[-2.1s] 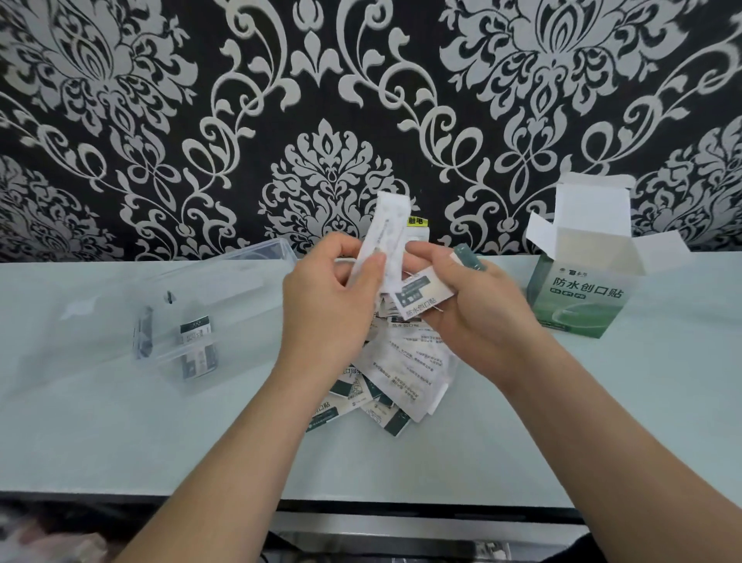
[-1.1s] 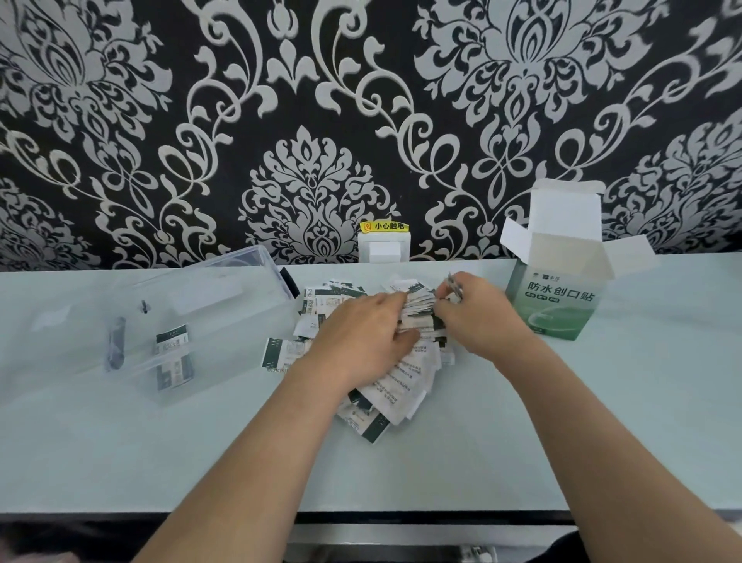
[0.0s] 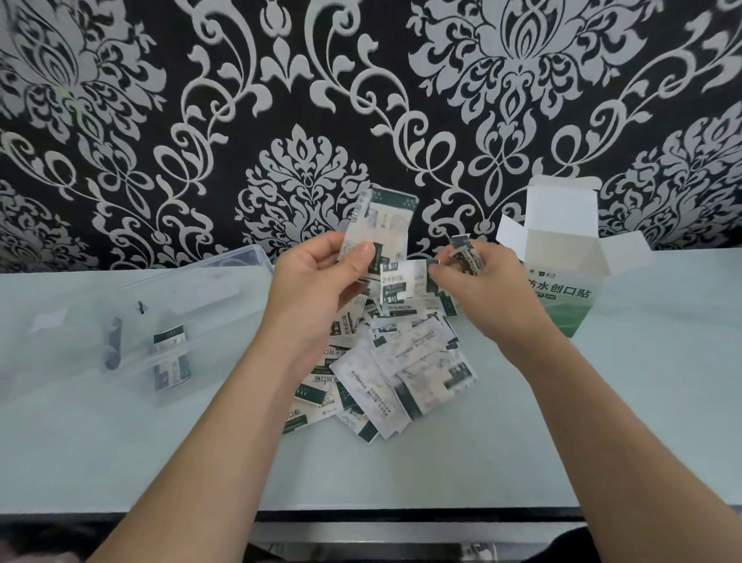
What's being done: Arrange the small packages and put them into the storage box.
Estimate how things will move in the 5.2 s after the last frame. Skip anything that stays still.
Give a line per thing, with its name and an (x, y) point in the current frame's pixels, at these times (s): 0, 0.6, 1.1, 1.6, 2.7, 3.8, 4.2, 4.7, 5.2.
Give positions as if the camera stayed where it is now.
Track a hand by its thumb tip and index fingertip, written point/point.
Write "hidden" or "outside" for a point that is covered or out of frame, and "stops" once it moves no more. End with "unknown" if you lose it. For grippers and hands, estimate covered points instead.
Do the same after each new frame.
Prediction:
stack of green-white bandage packets: (466, 255) (462, 279) (418, 286) (421, 300) (467, 257) (488, 297) (470, 313) (460, 295) (417, 272)
single green-white bandage packet: (436, 382) (436, 382) (436, 382) (436, 382) (436, 382) (447, 423) (407, 311) hidden hidden
left hand: (370, 253)/(376, 236) (391, 272)/(399, 269) (425, 293)/(402, 225) (379, 268)/(364, 226) (443, 381)/(472, 353) (456, 362)/(462, 366) (430, 316)/(417, 298) (415, 325)/(412, 302) (394, 275)/(385, 260)
right hand: (436, 265)/(443, 277) (436, 235)/(433, 258) (412, 264)/(389, 251) (404, 259)/(377, 258) (452, 272)/(440, 230) (450, 273)/(441, 289) (441, 300)/(419, 285) (435, 315)/(432, 297) (403, 265)/(396, 261)

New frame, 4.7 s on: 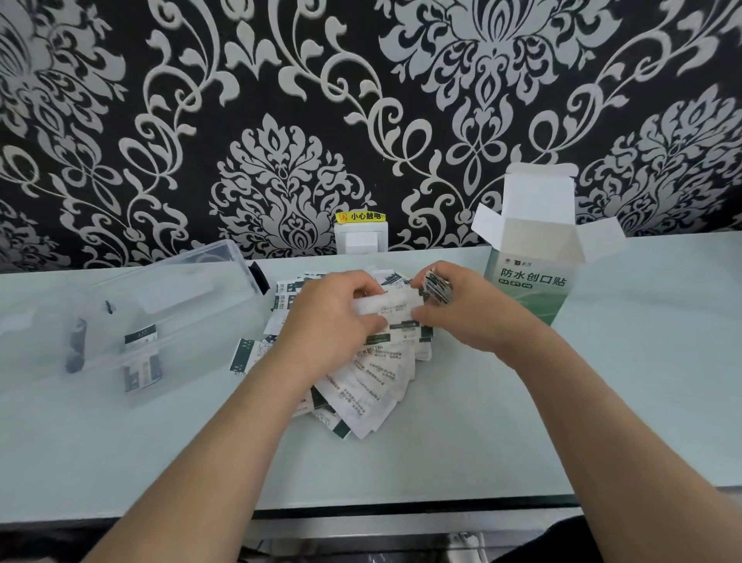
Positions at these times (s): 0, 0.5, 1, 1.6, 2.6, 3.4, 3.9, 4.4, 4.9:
stack of green-white bandage packets: (437, 287) (390, 264) (377, 271) (379, 288) (350, 288) (332, 290) (271, 279) (233, 289) (147, 296)
left hand: (391, 318)/(388, 295) (367, 268)/(358, 253) (353, 258)/(368, 268) (376, 330)/(370, 249) (353, 285)/(363, 264) (344, 246)/(341, 262) (276, 255)/(272, 274) (245, 246)/(247, 246) (127, 252)/(128, 248)
right hand: (412, 307)/(409, 289) (375, 258)/(369, 253) (369, 253)/(349, 249) (357, 264)/(341, 258) (357, 318)/(316, 285) (323, 309)/(273, 302) (254, 321)/(297, 311) (214, 316)/(248, 304) (118, 311)/(143, 294)

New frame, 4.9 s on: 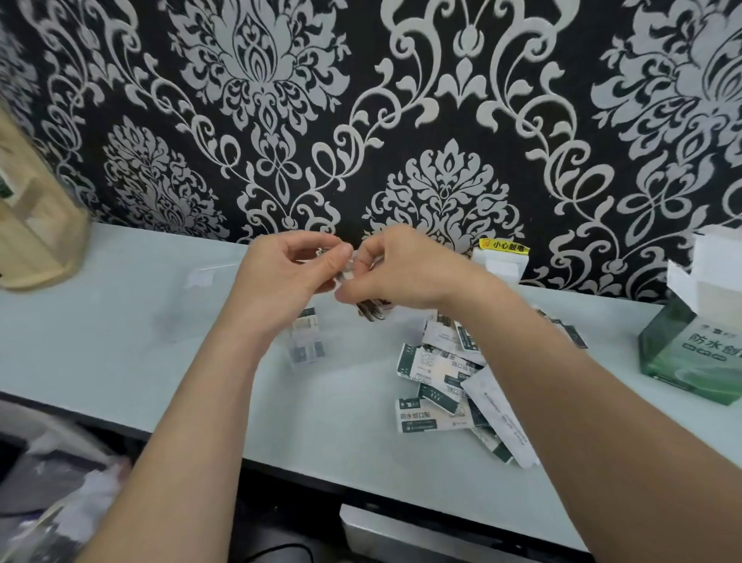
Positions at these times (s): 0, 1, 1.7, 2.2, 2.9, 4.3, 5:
stack of green-white bandage packets: (357, 286) (286, 328) (306, 342) (306, 347) (300, 339) (308, 328) (308, 328)
stack of green-white bandage packets: hidden hidden hidden hidden hidden (531, 367) (546, 361)
left hand: (350, 245)/(349, 241) (307, 277)/(331, 280) (320, 360)/(316, 336) (319, 370)/(313, 340) (305, 352)/(321, 333) (538, 399)/(512, 342) (537, 332)/(530, 323)
right hand: (335, 294)/(357, 283) (336, 273)/(327, 287) (370, 293)/(380, 311) (368, 292)/(368, 312) (474, 283)/(457, 283) (538, 382)/(521, 323) (542, 353)/(538, 328)

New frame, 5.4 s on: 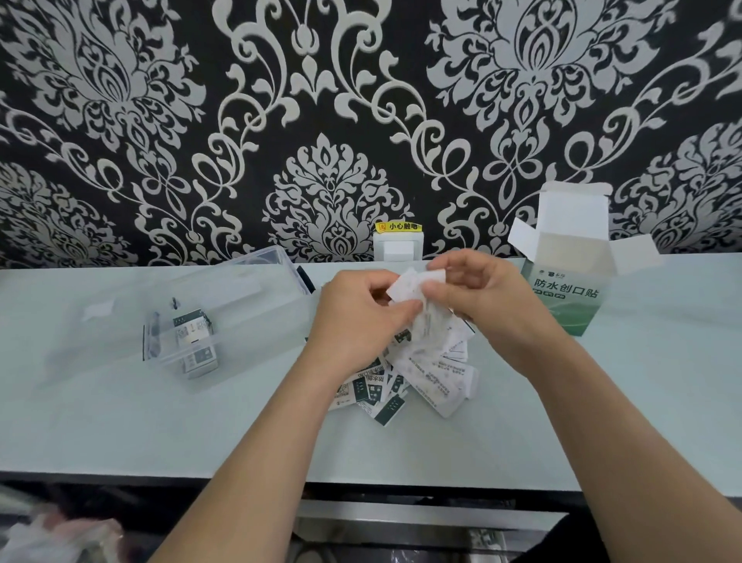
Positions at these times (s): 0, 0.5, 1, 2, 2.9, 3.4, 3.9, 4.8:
stack of green-white bandage packets: (420, 302) (462, 291) (473, 305) (409, 292) (406, 287) (416, 286) (400, 290) (397, 307)
left hand: (419, 298)/(421, 290) (430, 368)/(452, 330) (434, 370)/(441, 318) (363, 284)/(405, 270) (399, 279)/(401, 266) (430, 292)/(410, 253) (422, 346)/(425, 241) (355, 427)/(343, 361)
right hand: (424, 282)/(428, 273) (457, 288)/(451, 264) (475, 310)/(466, 314) (396, 306)/(392, 289) (397, 283)/(379, 278) (412, 263)/(386, 267) (382, 311)/(363, 318) (378, 314)/(388, 329)

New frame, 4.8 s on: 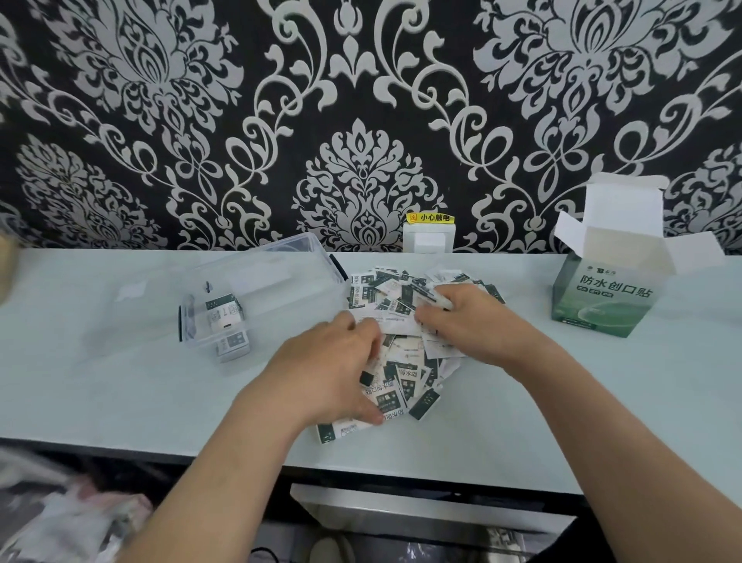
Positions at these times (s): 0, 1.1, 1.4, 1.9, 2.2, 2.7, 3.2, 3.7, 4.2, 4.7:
stack of green-white bandage packets: (432, 300) (380, 291) (388, 290) (402, 292) (398, 297) (407, 289) (404, 293) (368, 284) (360, 289) (355, 268)
left hand: (388, 420)/(376, 352) (370, 306)/(361, 265) (381, 272)/(365, 250) (398, 275)/(384, 219) (370, 277)/(385, 229) (440, 341)/(429, 256) (431, 346)/(418, 251) (349, 260)/(356, 249) (360, 257)/(367, 245) (384, 307)/(359, 195)
right hand: (413, 305)/(422, 321) (370, 266)/(358, 287) (387, 264)/(357, 271) (381, 266)/(364, 287) (382, 267)/(357, 293) (389, 314)/(392, 315) (406, 320)/(376, 310) (360, 309)/(375, 282) (341, 309)/(373, 305) (344, 281)/(357, 280)

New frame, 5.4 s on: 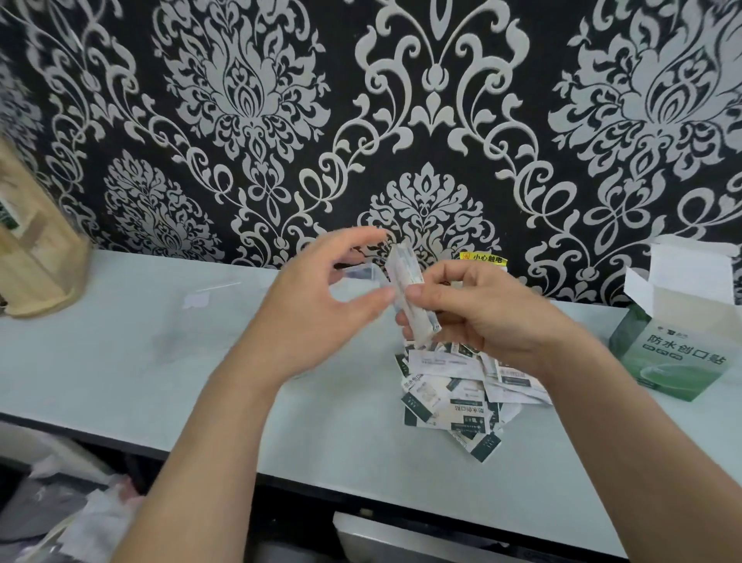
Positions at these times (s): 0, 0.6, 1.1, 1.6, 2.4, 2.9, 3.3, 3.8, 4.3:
stack of green-white bandage packets: (412, 293) (320, 322) (318, 335) (310, 332) stops
small bunch of bandage packets: hidden hidden hidden hidden (504, 357) (502, 361) (521, 319) (566, 335) (571, 342)
left hand: (401, 295)/(398, 235) (290, 323)/(287, 326) (279, 314)/(280, 328) (410, 319)/(435, 319) (439, 355)/(447, 337) (464, 334)/(465, 356) (515, 317)/(511, 348) (536, 364)/(554, 364) (531, 370)/(517, 379)
right hand: (403, 294)/(419, 294) (317, 334)/(329, 320) (325, 322)/(326, 321) (451, 280)/(449, 284) (533, 363)/(502, 349) (515, 361)/(513, 364) (533, 299)/(498, 310) (559, 317)/(536, 306) (569, 352)/(550, 346)

